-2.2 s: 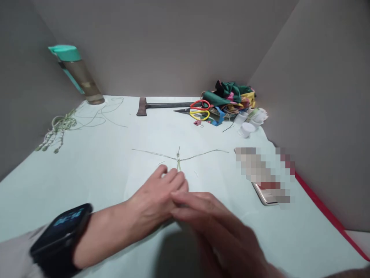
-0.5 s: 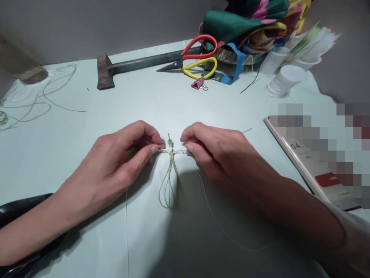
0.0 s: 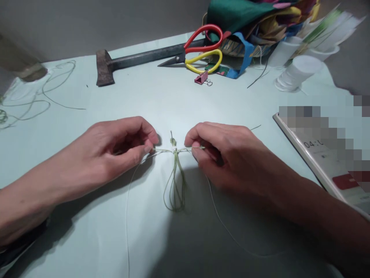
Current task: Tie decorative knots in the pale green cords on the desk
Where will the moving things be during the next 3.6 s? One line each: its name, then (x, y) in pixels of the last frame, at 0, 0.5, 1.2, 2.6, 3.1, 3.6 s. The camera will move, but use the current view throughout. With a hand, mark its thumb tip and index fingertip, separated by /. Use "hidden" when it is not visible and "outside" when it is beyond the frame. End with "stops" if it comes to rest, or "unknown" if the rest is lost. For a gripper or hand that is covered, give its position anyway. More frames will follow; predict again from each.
right hand: (198, 147)/(190, 154) (196, 145)/(192, 157) (195, 147)/(189, 154) (194, 147)/(190, 158) (202, 158)/(179, 161) (210, 176)/(197, 185)

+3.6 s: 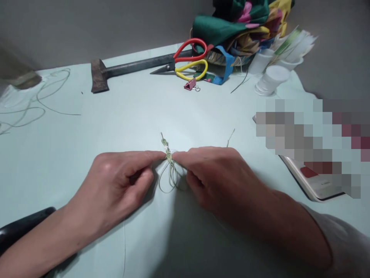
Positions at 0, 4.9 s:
left hand: (148, 168)/(167, 164) (148, 157)/(152, 164)
right hand: (198, 172)/(187, 181) (227, 183)/(217, 195)

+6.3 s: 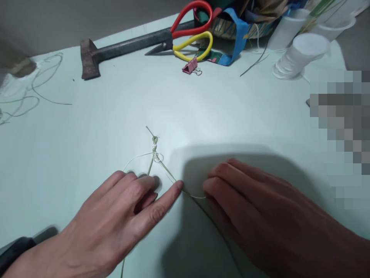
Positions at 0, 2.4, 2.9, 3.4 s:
right hand: (233, 198)/(209, 214) (251, 118)/(234, 119) (193, 146)/(186, 147) (172, 149)/(170, 163)

